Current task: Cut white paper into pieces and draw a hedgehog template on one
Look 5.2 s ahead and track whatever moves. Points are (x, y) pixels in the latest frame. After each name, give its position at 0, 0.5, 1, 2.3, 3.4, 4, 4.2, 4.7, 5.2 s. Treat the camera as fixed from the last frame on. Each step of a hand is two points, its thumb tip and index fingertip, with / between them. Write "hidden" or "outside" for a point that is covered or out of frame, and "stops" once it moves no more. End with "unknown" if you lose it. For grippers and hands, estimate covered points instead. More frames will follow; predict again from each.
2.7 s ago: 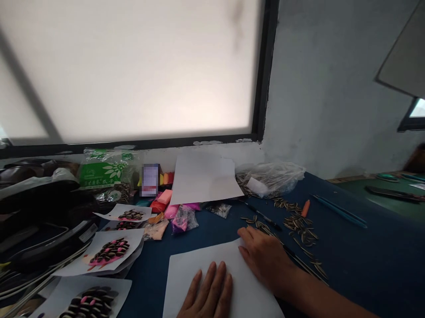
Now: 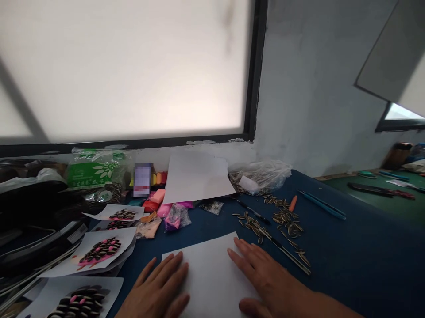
white paper sheet: (207, 279) (218, 277) (224, 277) (208, 260) (209, 270) (197, 263) (185, 259) (182, 259) (179, 268)
left hand: (183, 298)/(190, 267) (195, 256)/(205, 241) (206, 254)/(213, 251) (200, 215)/(200, 224) (232, 223)/(227, 239) (215, 207)/(212, 220) (204, 198)/(201, 212) (198, 197)/(194, 208) (205, 214)/(200, 226)
right hand: (238, 299)/(226, 249) (240, 244)/(227, 227) (236, 235)/(227, 229) (243, 216)/(238, 232) (226, 227)/(232, 249) (216, 259)/(226, 280) (217, 285)/(226, 304) (218, 307)/(227, 317) (219, 292)/(233, 307)

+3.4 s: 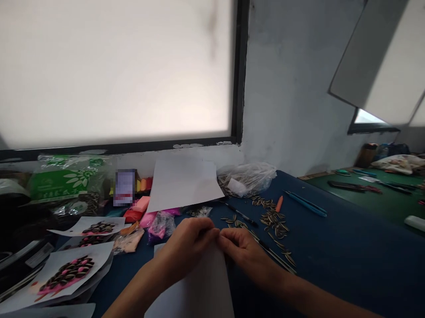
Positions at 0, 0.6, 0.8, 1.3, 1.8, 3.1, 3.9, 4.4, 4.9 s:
white paper sheet: (194, 283) (181, 277) (169, 273) (166, 273) (164, 283) (167, 283) (167, 284) (166, 279) (170, 276)
utility knife: (268, 250) (268, 250) (268, 250) (268, 250) (268, 250) (268, 246) (242, 257) (246, 246) (245, 249)
left hand: (219, 228)/(214, 246) (201, 213)/(199, 227) (190, 204)/(187, 219) (184, 204)/(181, 216) (192, 221)/(188, 234) (213, 299)/(208, 247) (188, 249)/(190, 233) (205, 263)/(207, 235) (198, 253)/(199, 231)
right hand: (211, 234)/(219, 257) (202, 270)/(213, 291) (203, 298)/outside outside (207, 306)/outside (270, 247)/(266, 249) (246, 261)/(245, 261) (250, 252)/(245, 253) (240, 248)/(244, 253)

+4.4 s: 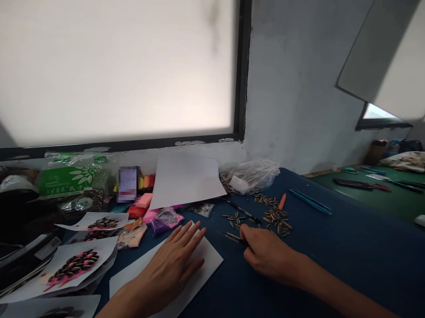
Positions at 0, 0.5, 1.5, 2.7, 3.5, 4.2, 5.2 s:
white paper sheet: (167, 274) (172, 272) (173, 270) (172, 273) (186, 269) (186, 272) (176, 265)
left hand: (206, 259)/(208, 231) (199, 250)/(200, 228) (187, 239)/(188, 218) (197, 224)/(193, 225) (203, 218)/(202, 225) (203, 222)/(203, 225) (196, 217)/(201, 215)
right hand: (251, 249)/(246, 250) (241, 245)/(245, 250) (239, 245)/(245, 254) (241, 245)/(245, 252) (240, 240)/(247, 247) (243, 236)/(247, 242) (242, 252)/(244, 257)

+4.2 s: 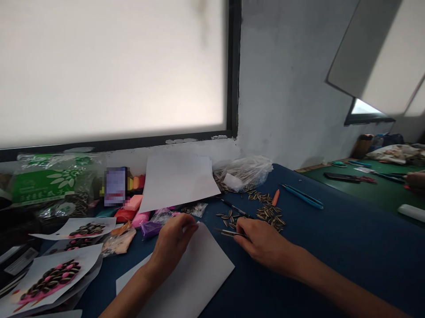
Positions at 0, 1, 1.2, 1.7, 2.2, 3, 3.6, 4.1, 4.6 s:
white paper sheet: (178, 276) (166, 270) (166, 272) (161, 273) (158, 270) stops
utility knife: (243, 236) (241, 251) (242, 252) (242, 253) (238, 248) (239, 252) (239, 253) stops
left hand: (195, 223)/(196, 225) (187, 218)/(193, 216) (190, 222)/(195, 219) (206, 263)/(217, 241) (198, 257)/(212, 244) (202, 266)/(218, 250) stops
right hand: (237, 235)/(241, 241) (235, 251)/(238, 256) (238, 252)/(240, 257) (239, 253)/(239, 259) (234, 250)/(235, 251) (236, 251)/(239, 259) stops

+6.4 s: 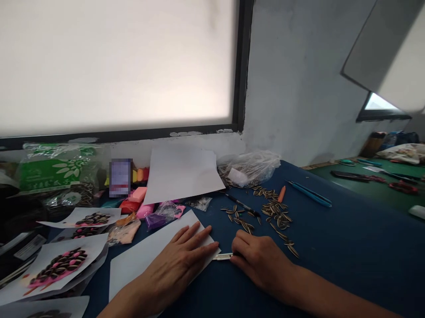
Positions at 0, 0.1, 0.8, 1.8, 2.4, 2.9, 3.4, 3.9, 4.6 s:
white paper sheet: (163, 263) (162, 263) hidden (170, 260) stops
utility knife: (238, 256) (238, 257) (234, 259) (237, 249) (238, 244) (238, 245) (237, 248) (235, 254) (231, 258)
right hand: (236, 255)/(237, 259) (235, 255)/(237, 259) (232, 259)/(234, 263) (232, 248)/(233, 251) (234, 243)/(236, 246) (235, 245)/(240, 250) (233, 247)/(238, 253) (231, 251)/(235, 256) (227, 257)/(231, 262)

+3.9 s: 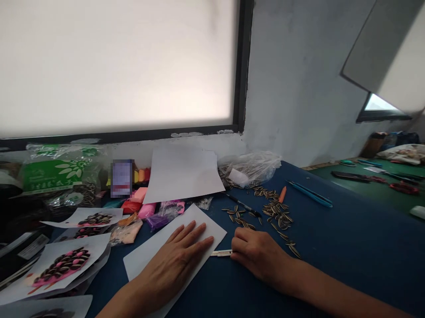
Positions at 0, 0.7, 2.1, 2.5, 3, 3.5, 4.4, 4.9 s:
white paper sheet: (173, 257) (173, 258) (173, 257) (173, 259) (174, 259) (174, 257) (178, 254) (178, 249)
utility knife: (236, 254) (232, 258) (223, 270) (221, 273) (221, 277) (219, 280) (217, 276) (222, 268)
left hand: (201, 252)/(215, 237) (200, 253)/(215, 236) (201, 253)/(215, 236) (201, 253)/(214, 237) (201, 252)/(214, 236) (201, 252)/(213, 234) (201, 242)/(211, 227) (189, 246)/(203, 245)
right hand: (232, 251)/(236, 255) (228, 256)/(232, 261) (220, 270)/(226, 275) (217, 274)/(223, 278) (215, 277)/(221, 280) (211, 281)/(218, 284) (211, 278)/(215, 281) (216, 270)/(219, 272)

